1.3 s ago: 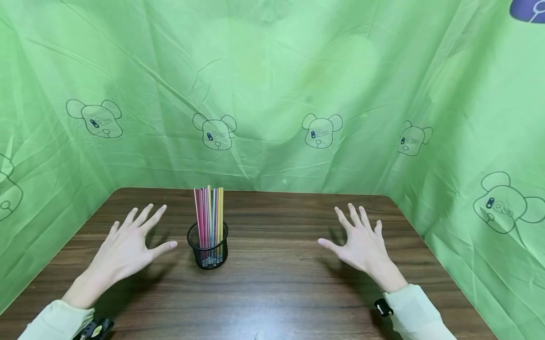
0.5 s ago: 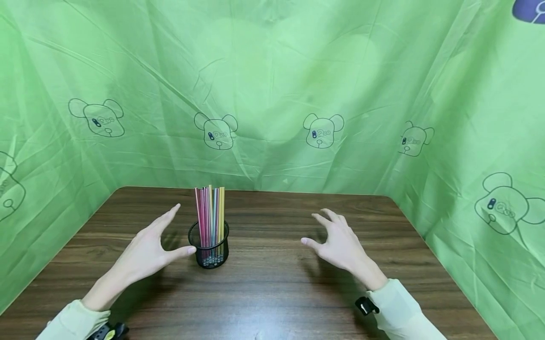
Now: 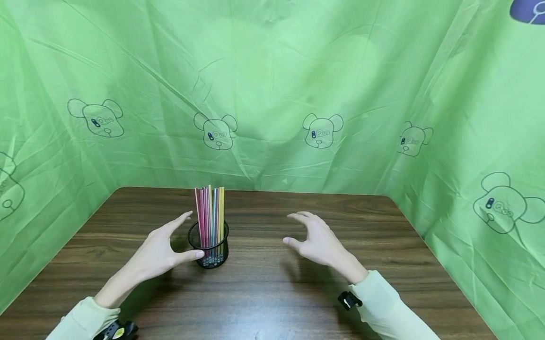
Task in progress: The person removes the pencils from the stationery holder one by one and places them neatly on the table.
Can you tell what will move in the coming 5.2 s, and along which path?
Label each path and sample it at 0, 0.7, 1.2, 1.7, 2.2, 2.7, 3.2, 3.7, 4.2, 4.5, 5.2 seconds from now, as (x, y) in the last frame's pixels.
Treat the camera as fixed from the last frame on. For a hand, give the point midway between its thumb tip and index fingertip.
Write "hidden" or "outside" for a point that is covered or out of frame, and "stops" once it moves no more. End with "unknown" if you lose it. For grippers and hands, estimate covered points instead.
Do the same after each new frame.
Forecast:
yellow pencil with eraser: (222, 221) (222, 221) (222, 221) (222, 221) (222, 221) (222, 221) (220, 219) (219, 219) (219, 219) (220, 215) (225, 207)
right hand: (285, 229) (259, 230) (243, 225) (230, 218) (221, 217) (213, 218) (215, 216) (216, 216) (212, 216) (212, 212) (220, 200)

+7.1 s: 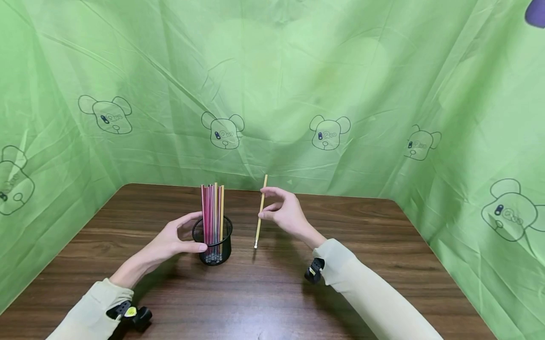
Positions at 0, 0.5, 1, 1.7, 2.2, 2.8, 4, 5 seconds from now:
yellow pencil with eraser: (261, 212) (262, 224) (259, 231) (255, 235) (253, 237) (254, 240) (253, 245) (251, 244)
right hand: (257, 204) (258, 216) (255, 225) (252, 228) (250, 230) (249, 233) (248, 241) (249, 241)

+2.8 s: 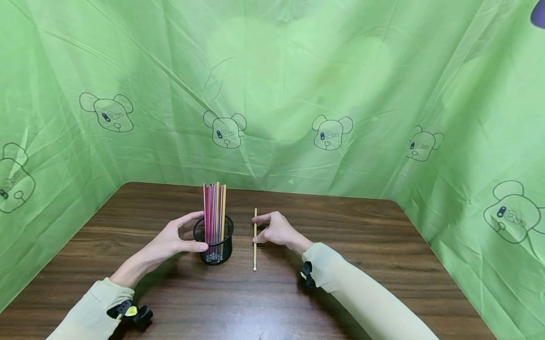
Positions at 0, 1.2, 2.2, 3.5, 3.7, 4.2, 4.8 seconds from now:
right hand: (251, 233) (250, 241) (250, 240) (251, 236) (247, 235) (238, 225) (227, 218)

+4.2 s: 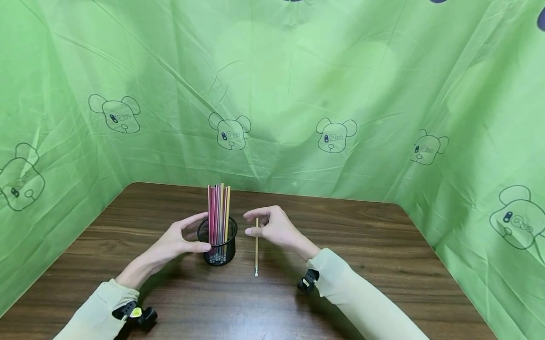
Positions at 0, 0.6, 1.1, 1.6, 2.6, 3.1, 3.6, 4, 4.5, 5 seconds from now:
yellow pencil with eraser: (227, 220) (227, 220) (227, 219) (228, 219) (232, 211) (236, 209) (235, 208) (236, 200) (241, 198) (251, 205)
right hand: (242, 226) (231, 219) (223, 218) (223, 217) (226, 208) (230, 205) (230, 203) (232, 194) (237, 191) (248, 198)

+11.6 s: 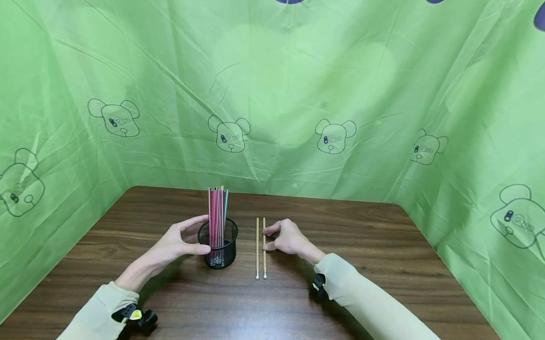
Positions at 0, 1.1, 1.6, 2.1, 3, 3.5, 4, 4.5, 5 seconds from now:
right hand: (261, 243) (255, 242) (243, 237) (233, 229) (223, 224) (223, 221) stops

